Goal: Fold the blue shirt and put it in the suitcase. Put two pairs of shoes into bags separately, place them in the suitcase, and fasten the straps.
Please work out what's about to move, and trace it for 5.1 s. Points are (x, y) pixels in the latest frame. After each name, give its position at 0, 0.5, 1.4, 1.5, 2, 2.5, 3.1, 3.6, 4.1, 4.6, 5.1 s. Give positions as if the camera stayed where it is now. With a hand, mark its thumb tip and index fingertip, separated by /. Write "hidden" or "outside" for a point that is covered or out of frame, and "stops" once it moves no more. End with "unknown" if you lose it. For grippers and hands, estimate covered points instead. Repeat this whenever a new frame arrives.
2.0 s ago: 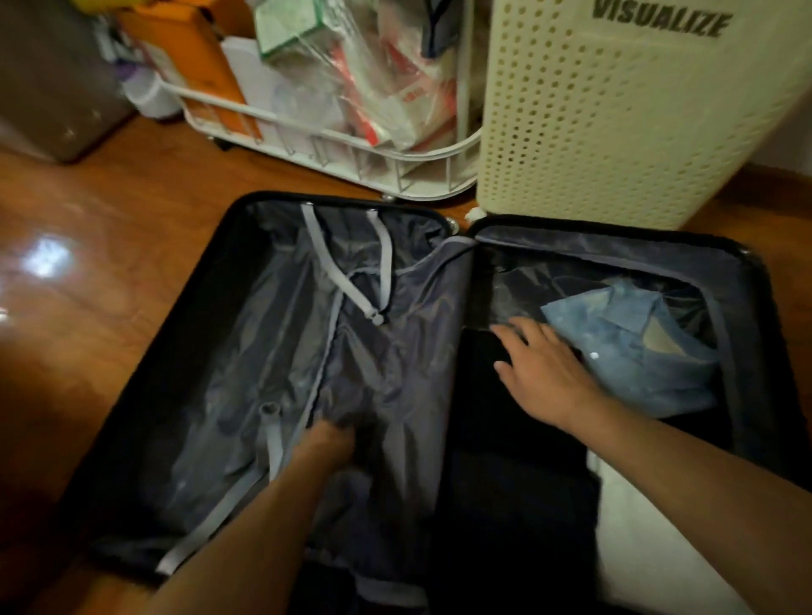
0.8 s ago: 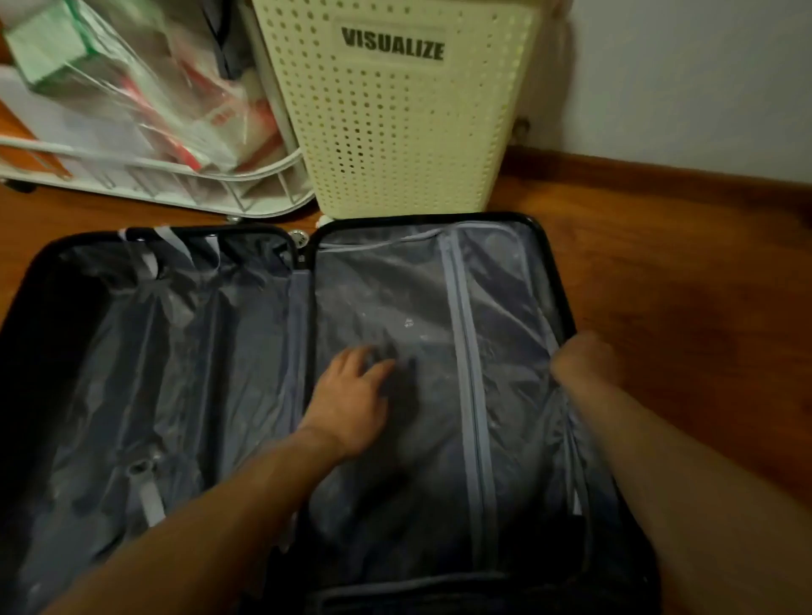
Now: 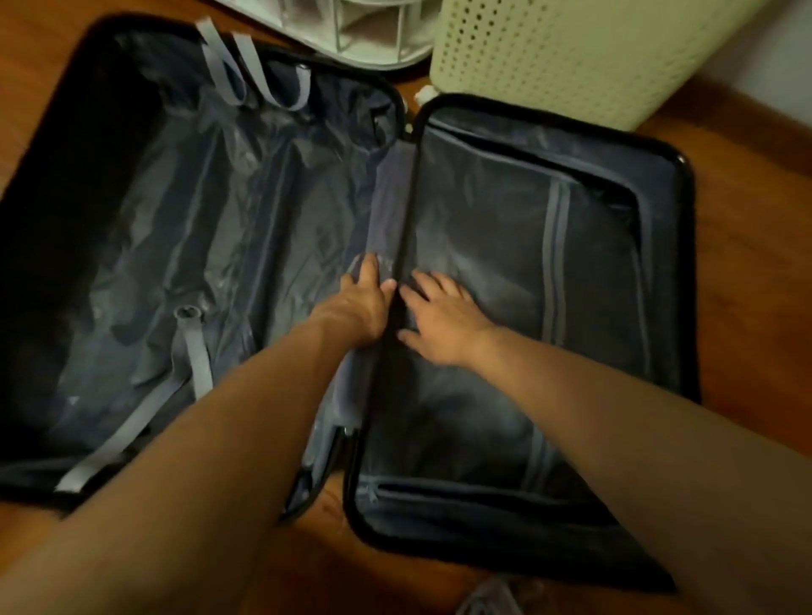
gray suitcase divider flap: (507, 323) (517, 332) (496, 342) (498, 349) (510, 318) (498, 286) (467, 344) (467, 344) hidden hidden hidden
left hand: (388, 279)/(364, 252) (347, 463)/(333, 404) (411, 331)/(406, 280) (419, 281)/(401, 228) (411, 214)/(395, 172) (409, 229)/(396, 174) (14, 418)/(26, 446) unknown
right hand: (396, 331)/(402, 279) (363, 484)/(380, 489) (692, 453)/(685, 421) (672, 366)/(666, 347) (643, 175)/(642, 159) (433, 118)/(431, 103) (251, 263)/(264, 240) unknown

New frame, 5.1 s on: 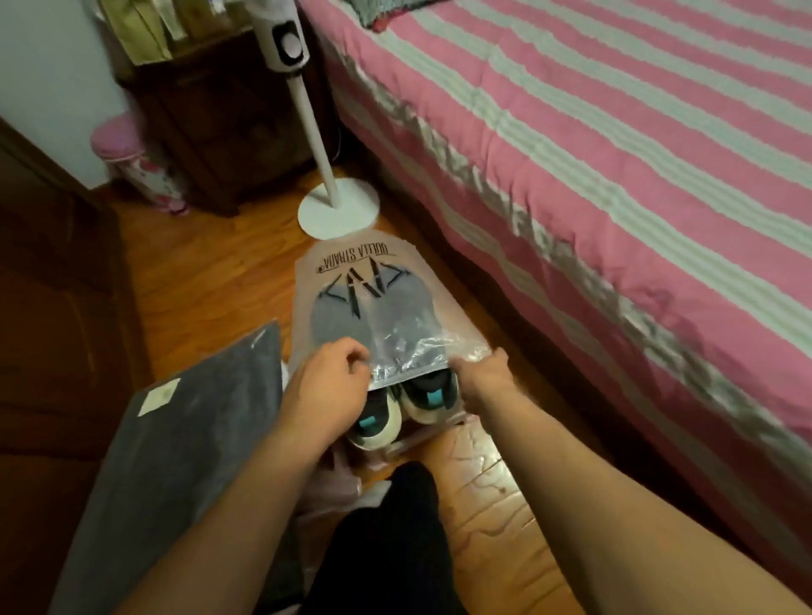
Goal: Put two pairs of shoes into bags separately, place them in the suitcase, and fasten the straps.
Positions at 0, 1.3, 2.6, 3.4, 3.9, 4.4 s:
translucent zip bag with black logo: (374, 311) (606, 569) (687, 585) (673, 589) (602, 520) (571, 509)
left hand: (357, 362)/(371, 358) (757, 607)/outside (680, 586)/(685, 554) outside (594, 582)/(631, 540) (534, 538)/(562, 466)
right hand: (450, 362)/(478, 362) outside/(755, 597) outside outside outside outside

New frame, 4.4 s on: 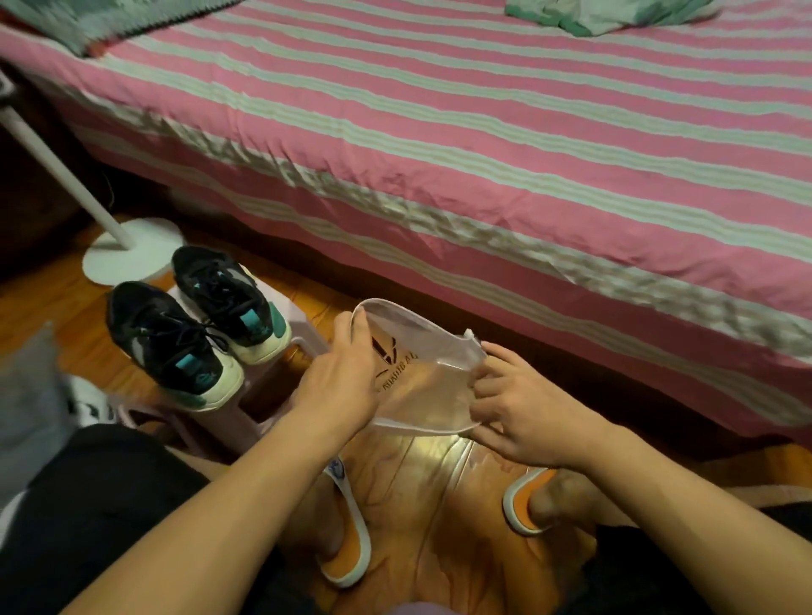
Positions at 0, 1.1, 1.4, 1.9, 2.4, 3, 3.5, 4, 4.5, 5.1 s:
translucent zip bag with black logo: (419, 374) (385, 380) (402, 365) (414, 362) (429, 363) (438, 392) (454, 423) (479, 429) (492, 425) (414, 420)
black sneaker with teal accents: (231, 304) (215, 267) (314, 204) (510, 293) (558, 387) (491, 403) (483, 429) (480, 424) (468, 432) (401, 414)
left hand: (363, 372)/(356, 302) (343, 386)/(341, 337) (367, 374)/(359, 335) (388, 378)/(387, 328) (396, 387)/(404, 323) (455, 414)/(483, 337) (441, 416)/(488, 350) (413, 407)/(455, 357) (420, 392)/(445, 367) (373, 396)/(385, 369)
right hand: (459, 420)/(481, 427) (247, 264)/(249, 256) (378, 219)/(380, 212) (570, 290)/(576, 279) (602, 347)/(604, 335) (495, 380)/(499, 364) (484, 395)/(480, 382) (506, 394)/(508, 379) (566, 413)/(542, 408) (447, 348)/(421, 350)

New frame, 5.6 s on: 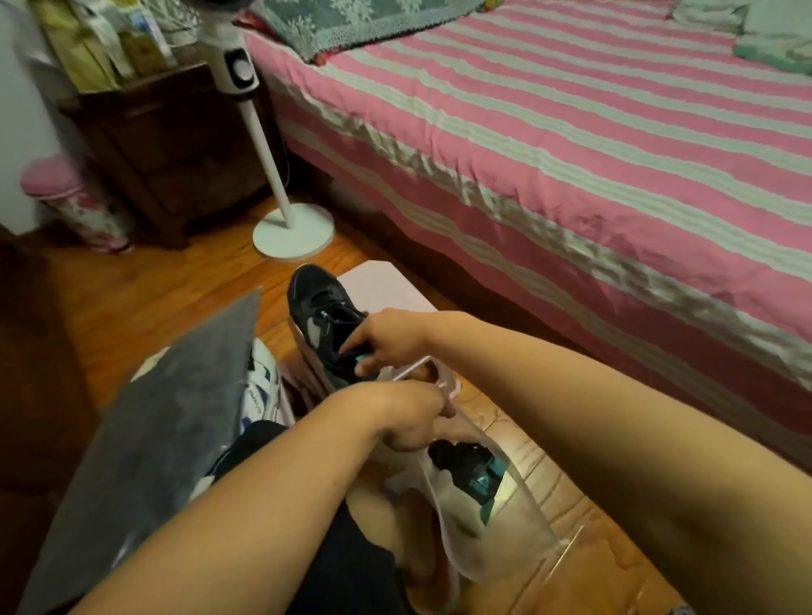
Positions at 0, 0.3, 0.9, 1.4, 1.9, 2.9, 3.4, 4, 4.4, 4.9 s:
translucent zip bag with black logo: (476, 501) (480, 495) (548, 486) (585, 528) (651, 537) (651, 533) (665, 527) (643, 487) (689, 486) (764, 498)
black sneaker with teal accents: (467, 479) (471, 484) (562, 490) (598, 541) (621, 551) (669, 571) (684, 552) (665, 505) (720, 511) (796, 534)
black sneaker with teal accents: (330, 323) (399, 328) (770, 439) (692, 531) (650, 502) (610, 499) (611, 510) (596, 477) (639, 480) (676, 481)
left hand: (419, 428)/(460, 403) (439, 420)/(466, 404) (550, 435)/(561, 408) (602, 489)/(616, 442) (655, 502)/(686, 436) (588, 470)/(652, 428) (589, 490)/(628, 451) (559, 422)/(582, 423) (574, 432)/(591, 399) (681, 447)/(697, 402)
right hand: (359, 366)/(342, 349) (464, 335)/(454, 326) outside (794, 520)/(776, 525) (672, 487)/(671, 461) (702, 557)/(711, 546) (785, 548)/(772, 547) (784, 492)/(785, 497) outside outside

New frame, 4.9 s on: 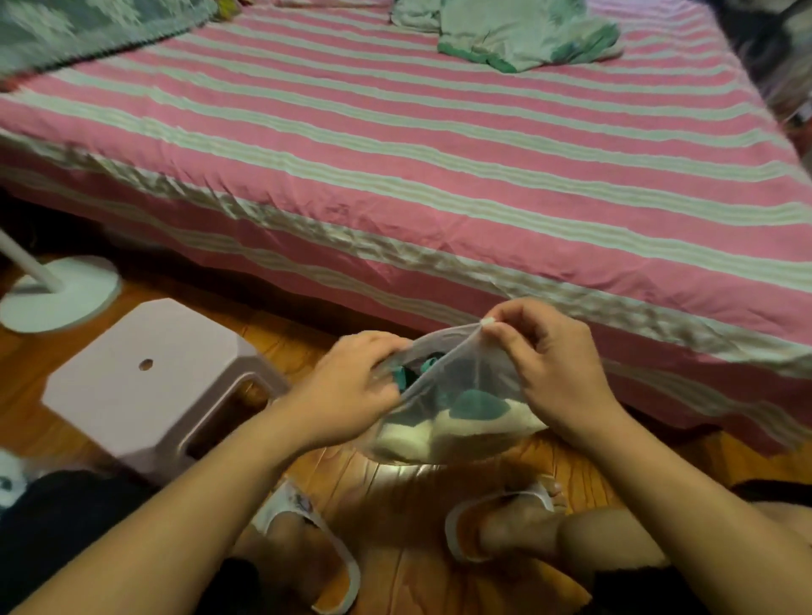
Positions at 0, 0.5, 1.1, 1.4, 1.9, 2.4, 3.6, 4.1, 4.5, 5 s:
translucent zip bag with black logo: (454, 399) (461, 413) (451, 416) (443, 420) (474, 374) (470, 402) outside outside outside outside
black sneaker with teal accents: (476, 416) (473, 421) (460, 432) (450, 435) (495, 389) (491, 410) outside outside outside outside
black sneaker with teal accents: (406, 412) (412, 432) (388, 462) (387, 451) (417, 390) (421, 427) (777, 558) outside outside outside
left hand: (402, 384)/(414, 341) (440, 388)/(431, 389) (444, 336)/(452, 329) (463, 341)/(462, 344) (365, 362)/(365, 362) (408, 413)/(401, 402) (618, 402)/(622, 417) outside outside outside
right hand: (488, 322)/(482, 326) (504, 336)/(500, 336) (461, 334)/(458, 339) (466, 342)/(463, 346) (578, 277)/(574, 280) (519, 316)/(517, 320) outside outside outside outside

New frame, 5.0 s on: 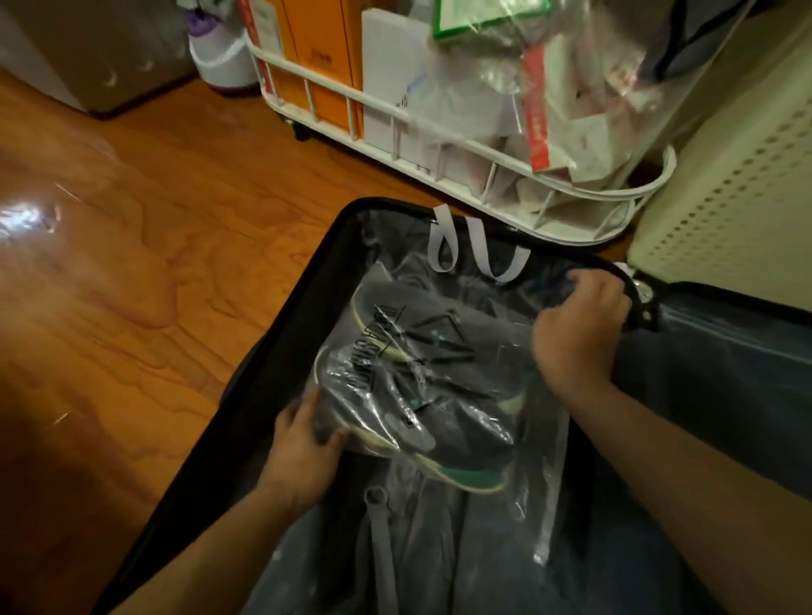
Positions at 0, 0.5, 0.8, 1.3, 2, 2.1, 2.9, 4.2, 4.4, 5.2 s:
gray V-shaped suitcase strap: (475, 247) (460, 213) (474, 353) (519, 366) hidden hidden hidden hidden hidden hidden
translucent zip bag with black logo: (438, 393) (418, 402) (418, 402) (418, 402) (418, 402) (418, 402) hidden hidden hidden hidden
left hand: (346, 428)/(324, 384) (314, 518)/(332, 503) (345, 548)/(348, 510) (376, 534)/(365, 523) unknown
right hand: (561, 313)/(571, 281) (442, 225)/(472, 171) (432, 421)/(427, 372) (528, 398)/(507, 407) unknown

